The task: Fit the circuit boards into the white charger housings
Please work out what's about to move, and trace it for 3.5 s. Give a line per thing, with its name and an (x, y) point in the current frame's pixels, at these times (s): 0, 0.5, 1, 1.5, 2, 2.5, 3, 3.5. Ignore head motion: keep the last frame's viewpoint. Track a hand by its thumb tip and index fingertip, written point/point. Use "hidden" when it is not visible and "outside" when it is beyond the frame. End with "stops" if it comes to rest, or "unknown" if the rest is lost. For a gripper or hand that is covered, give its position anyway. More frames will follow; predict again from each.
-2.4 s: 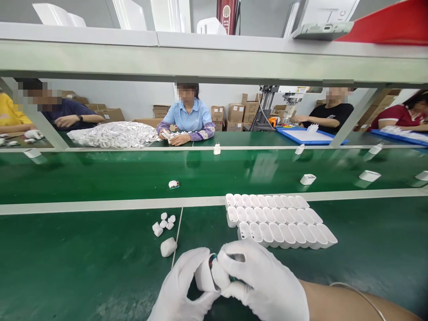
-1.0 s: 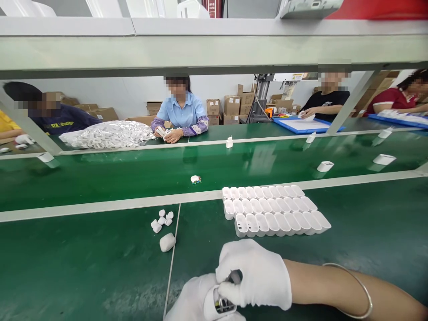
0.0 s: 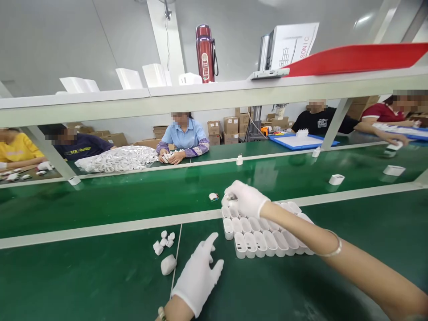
white charger housing: (231, 202) (244, 195) stops
white charger housing: (229, 228) (209, 248) (197, 267) (194, 282) (195, 286) (197, 286) (193, 287) (200, 298)
circuit board with white pad: (213, 196) (216, 195) (208, 198) (187, 278) (189, 277) (195, 278) (194, 279) (195, 288)
left hand: (217, 260)/(217, 236) (214, 251)/(219, 248) (198, 264)/(197, 252) (188, 272)/(187, 248) (192, 269)/(186, 250) (188, 269)/(187, 249) (187, 273)/(185, 250) (207, 284)/(191, 246)
right hand: (229, 206)/(229, 206) (219, 188)/(223, 185) (210, 198)/(209, 194) (218, 291)/(203, 259) (215, 293)/(212, 296) (214, 300)/(208, 298) (209, 320)/(191, 263) (208, 286)/(199, 261)

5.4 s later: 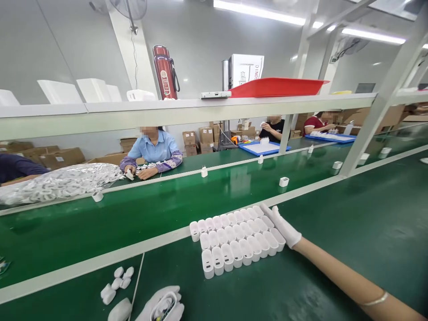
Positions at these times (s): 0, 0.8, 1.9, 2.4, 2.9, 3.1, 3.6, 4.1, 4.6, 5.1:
white charger housing: hidden (178, 212) (208, 213) stops
white charger housing: (195, 231) (195, 231) (195, 231) (195, 231) (166, 279) (152, 302) (156, 317) (142, 312) outside outside
circuit board with white pad: (62, 258) (62, 258) (62, 258) (62, 258) (62, 258) (62, 258) (80, 260) (98, 262) outside outside
right hand: (263, 209)/(258, 205) (252, 216)/(246, 214) unknown

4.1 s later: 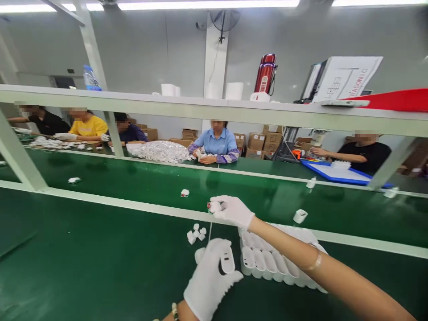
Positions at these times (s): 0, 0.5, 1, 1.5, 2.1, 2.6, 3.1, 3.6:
white charger housing: (227, 259) (235, 277) (239, 279) (234, 274) (252, 295) (266, 303) (266, 306) (272, 290)
circuit board with white pad: (214, 207) (263, 275) (260, 276) (250, 269) (258, 292) (268, 303) (267, 307) (268, 292)
left hand: (233, 274)/(230, 246) (240, 285)/(237, 260) (239, 286)/(239, 266) (236, 286)/(231, 260) (248, 309)/(250, 282) outside/(265, 304) outside/(261, 314) (265, 307)/(256, 296)
right hand: (210, 213)/(209, 203) (255, 299)/(252, 264) (254, 299)/(262, 301) (246, 319)/(241, 273) (256, 279)/(247, 271) (253, 289)/(263, 302) (257, 309)/(267, 311) (256, 286)/(261, 298)

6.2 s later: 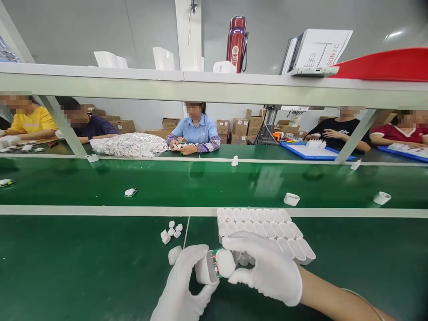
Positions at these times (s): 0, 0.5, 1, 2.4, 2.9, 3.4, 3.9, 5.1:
white charger housing: (206, 268) (207, 272) (207, 272) outside (229, 264) (269, 225) (300, 195) (300, 195)
circuit board with white pad: (224, 262) (223, 265) (222, 267) outside (235, 260) hidden hidden hidden
white charger housing: (223, 230) (223, 230) (223, 230) (223, 230) (223, 230) (218, 242) (213, 253) (209, 272)
circuit board with white pad: (130, 192) (130, 192) (130, 192) (130, 192) (130, 192) (130, 192) (174, 202) (220, 269)
left hand: (208, 280)/(207, 252) (213, 285)/(209, 257) (210, 288)/(206, 257) outside/(221, 266) (218, 271)/(216, 238) (218, 248)/(222, 245) (215, 264)/(214, 239) (195, 258)/(208, 239)
right hand: (229, 280)/(222, 249) (226, 287)/(228, 280) (227, 281)/(231, 283) outside (225, 273)/(222, 274) (216, 193)/(218, 189) (190, 192)/(195, 192) (228, 290)/(225, 285)

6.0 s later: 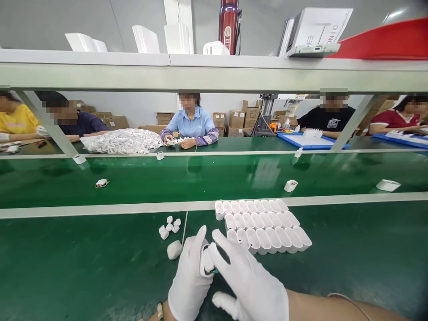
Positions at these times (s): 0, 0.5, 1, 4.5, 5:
white charger housing: (205, 262) (214, 273) (218, 293) hidden (221, 309)
circuit board with white pad: (209, 260) (217, 274) (222, 290) (220, 307) (218, 311)
left hand: (198, 250)/(205, 230) (209, 255)/(217, 233) (229, 286)/(230, 239) unknown
right hand: (224, 295)/(208, 254) (219, 304)/(209, 269) (226, 320)/(214, 299) (224, 303)/(199, 273) (221, 310)/(199, 281)

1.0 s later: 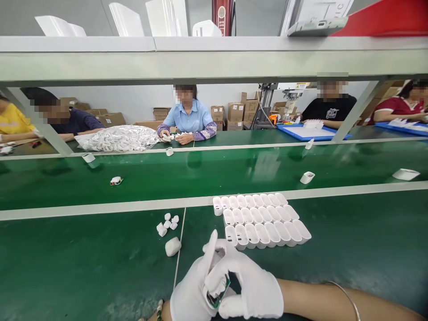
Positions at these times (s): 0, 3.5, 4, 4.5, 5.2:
white charger housing: (214, 291) hidden (219, 305) (226, 296) (239, 192)
circuit board with white pad: (218, 288) (220, 302) (216, 306) (218, 299) (238, 187)
right hand: (223, 317)/(211, 296) (220, 301)/(196, 270) (218, 307)/(195, 278) (218, 305)/(192, 282) (228, 198)/(225, 196)

